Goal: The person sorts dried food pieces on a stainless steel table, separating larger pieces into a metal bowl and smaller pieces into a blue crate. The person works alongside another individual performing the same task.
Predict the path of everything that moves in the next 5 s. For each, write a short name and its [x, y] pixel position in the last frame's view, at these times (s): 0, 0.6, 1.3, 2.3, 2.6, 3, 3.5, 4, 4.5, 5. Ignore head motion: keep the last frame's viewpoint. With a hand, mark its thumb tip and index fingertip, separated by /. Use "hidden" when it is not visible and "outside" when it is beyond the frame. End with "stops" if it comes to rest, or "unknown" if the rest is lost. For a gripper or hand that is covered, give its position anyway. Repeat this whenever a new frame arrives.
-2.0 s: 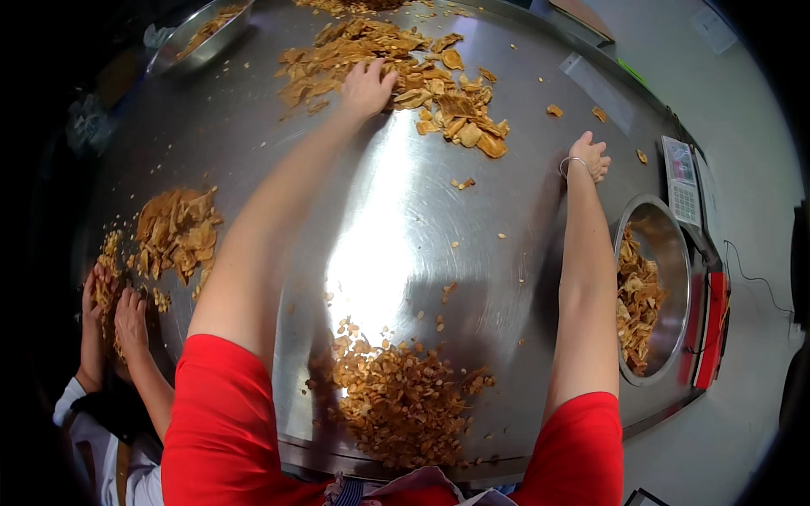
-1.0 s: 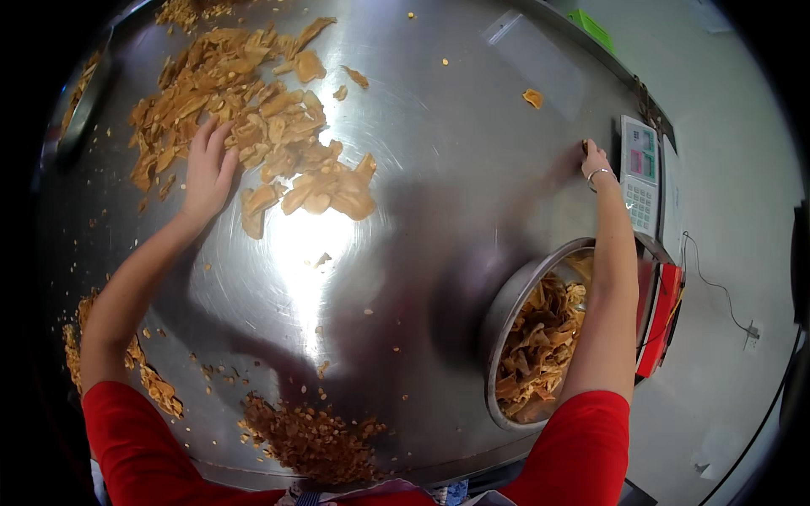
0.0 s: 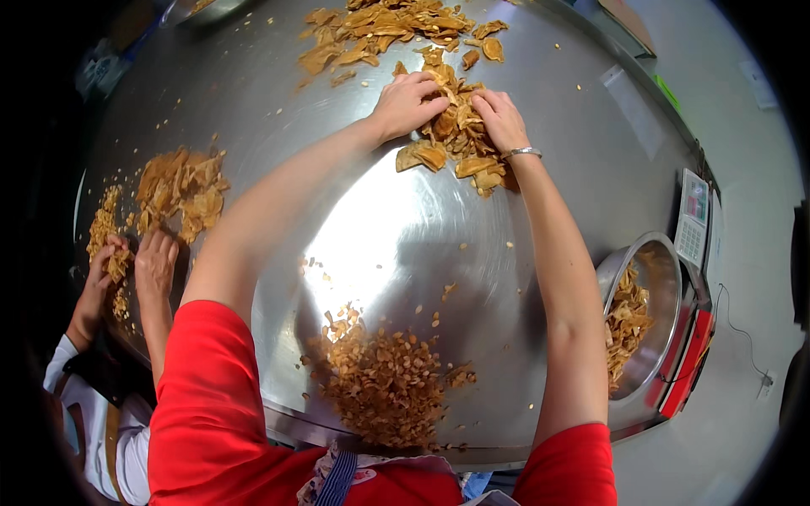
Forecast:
heap of dried brown slices: [456, 126] [428, 248] stops
dried brown slice: hidden hidden [401, 312] [349, 282] [355, 291] [353, 288] hidden hidden hidden hidden
thin dried brown slice: hidden hidden hidden hidden [463, 344] [465, 348] [436, 361] [421, 356] [408, 342] hidden
left hand: [444, 102]/[437, 92] [372, 238]/[375, 212] [392, 319]/[394, 287] [350, 284]/[353, 265] [372, 299]/[375, 280] [374, 296]/[377, 287] [429, 367]/[438, 351] [422, 360]/[417, 355] [413, 351]/[414, 347] [361, 282]/[364, 269]
right hand: [477, 99]/[474, 95] [502, 250]/[506, 223] [461, 272]/[455, 272] [473, 340]/[476, 332] [467, 348]/[476, 345] [470, 351]/[471, 352] [444, 361]/[439, 360] [430, 364]/[428, 356] [431, 354]/[426, 356] [433, 283]/[438, 269]

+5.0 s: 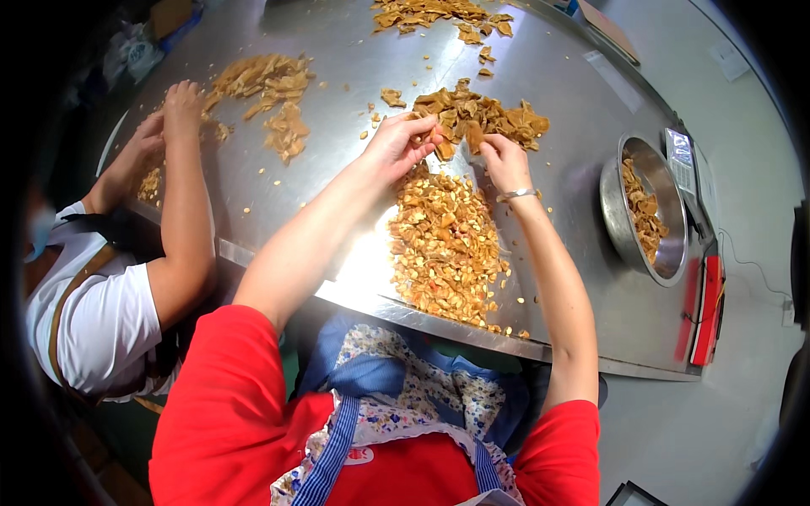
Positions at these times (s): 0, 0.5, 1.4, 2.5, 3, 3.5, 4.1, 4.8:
large dried golden slice: [473, 137] [481, 171] [496, 165] [475, 169] [473, 182] [472, 181] [481, 187] [472, 188]
left hand: [430, 119]/[431, 117] [475, 157]/[477, 153] [472, 149]/[475, 149] [473, 184]/[473, 172] [466, 196]/[463, 185] [466, 194]/[458, 183] [467, 191]/[469, 190] [465, 178]/[465, 178]
right hand: [481, 145]/[482, 142] [495, 166]/[474, 169] [506, 169]/[496, 172] [485, 181]/[487, 168] [485, 189]/[484, 180] [480, 192]/[483, 186] [492, 188]/[491, 193] [488, 183]/[484, 192]

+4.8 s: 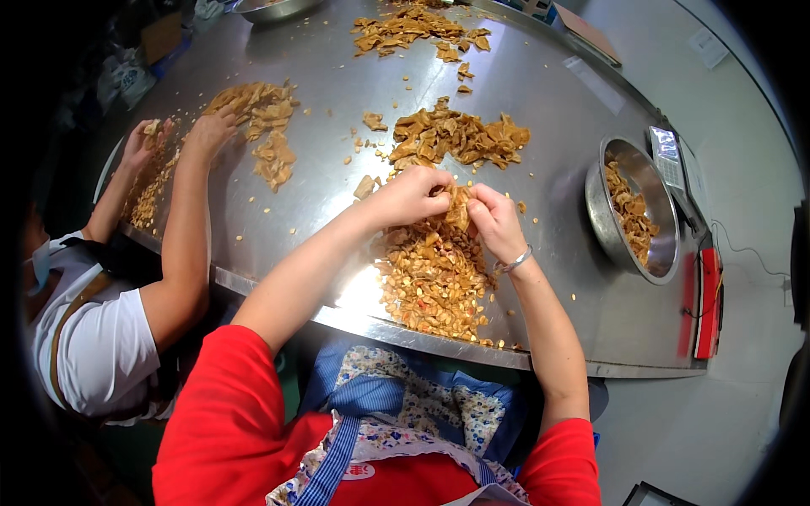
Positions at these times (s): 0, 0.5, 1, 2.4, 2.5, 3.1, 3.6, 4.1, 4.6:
large dried golden slice: [457, 205] [464, 191] [460, 185] [466, 171] [464, 165] [457, 167] [461, 168] [452, 158] [561, 153]
left hand: [448, 196]/[450, 196] [454, 189]/[452, 189] [459, 192]/[457, 192] [457, 182]/[457, 180] [456, 178]/[455, 178] [450, 171]/[456, 169] [450, 170]/[458, 169] [438, 160]/[446, 154] [566, 144]/[561, 150]
right hand: [472, 199]/[469, 208] [487, 182]/[486, 173] [455, 200]/[475, 192] [461, 187]/[477, 191] [466, 182]/[476, 186] [471, 181]/[474, 174] [472, 187]/[473, 180] [469, 189]/[469, 197] [449, 204]/[450, 200]

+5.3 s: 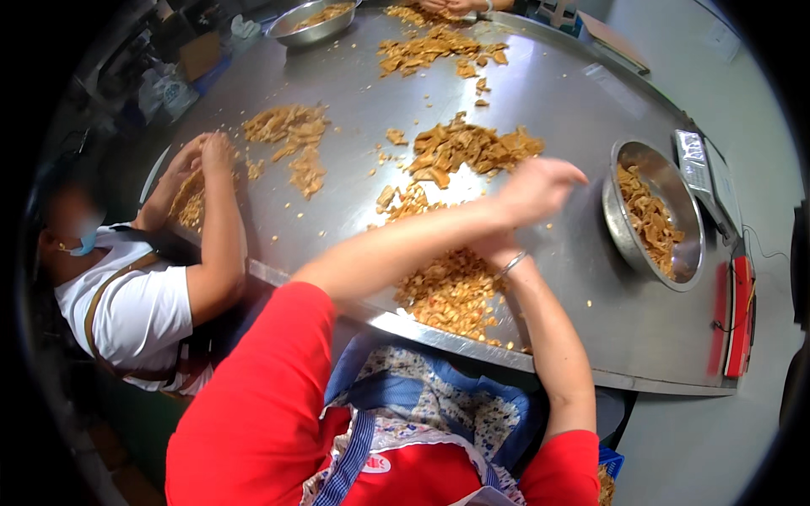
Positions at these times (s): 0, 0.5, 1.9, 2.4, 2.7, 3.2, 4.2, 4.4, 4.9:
dried golden slice: hidden hidden [471, 183] [463, 182] [454, 186] [373, 133] hidden hidden hidden
dried brown slice: hidden hidden hidden hidden hidden hidden [455, 186] [460, 183] [417, 177]
left hand: [568, 187]/[581, 178] [442, 179]/[453, 177] [443, 176]/[442, 184] [461, 187]/[461, 179] [448, 183]/[456, 173] [377, 126]/[373, 113] [462, 189]/[454, 179] [451, 179]/[453, 174] [422, 165]/[421, 159]
right hand: [461, 226]/[456, 219] [476, 210]/[475, 207] [478, 177]/[477, 182] [472, 180]/[468, 184] [471, 177]/[464, 182] [399, 190]/[389, 187] [462, 187]/[457, 189] [474, 182]/[465, 182] [495, 168]/[493, 164]

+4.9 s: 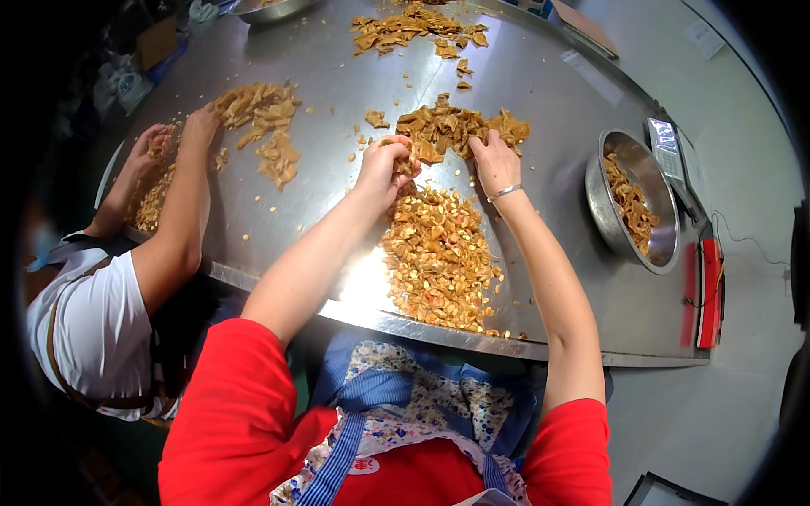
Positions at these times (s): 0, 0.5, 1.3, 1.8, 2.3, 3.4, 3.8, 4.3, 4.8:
dried golden slice: hidden [483, 144] [467, 176] [456, 181] [455, 180] [451, 168] [455, 186] stops
left hand: [410, 148]/[409, 142] [439, 166]/[436, 153] [457, 179]/[465, 177] [456, 179]/[456, 187] [448, 169]/[447, 179] [444, 169]/[443, 171] [452, 185]/[456, 182] [449, 185]/[450, 184] [452, 191]/[453, 189]
right hand: [482, 152]/[479, 148] [479, 153]/[487, 151] [476, 173]/[474, 187] [472, 181]/[472, 192] [475, 178]/[478, 176] [476, 180]/[475, 178] [466, 175]/[469, 183] [495, 164]/[491, 166] [467, 175]/[470, 178]

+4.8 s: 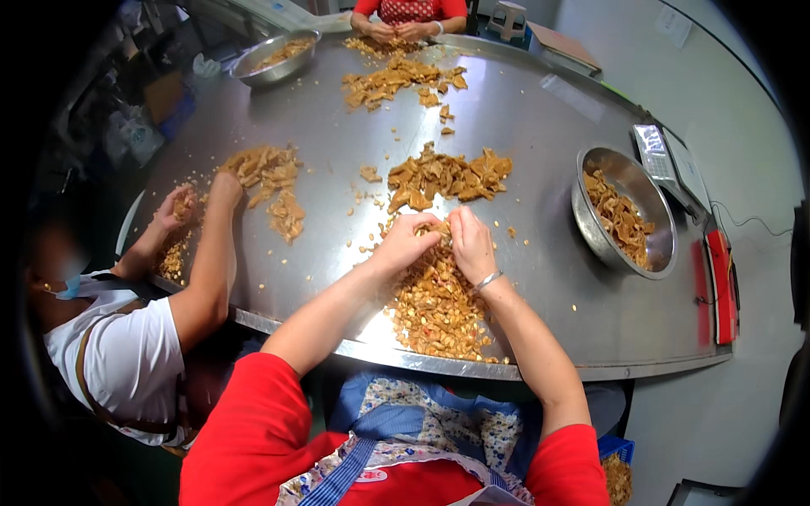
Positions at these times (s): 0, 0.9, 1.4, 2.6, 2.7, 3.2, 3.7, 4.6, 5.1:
dried brown slice: hidden hidden hidden [497, 172] [496, 173] [449, 213] [450, 218] [447, 207] [424, 201]
left hand: [440, 234]/[443, 232] [644, 203]/[632, 191] [492, 183]/[490, 180] [441, 216]/[438, 224] [442, 216]/[438, 224] [444, 214]/[445, 207] [440, 209]/[444, 210] [442, 212]/[445, 203] [422, 206]/[428, 198]
right hand: [453, 218]/[457, 219] [449, 229]/[450, 217] [468, 225]/[468, 225] [503, 183]/[504, 171] [502, 183]/[503, 169] [451, 221]/[459, 205] [477, 206]/[477, 202] [454, 218]/[458, 212] [458, 223]/[460, 207]

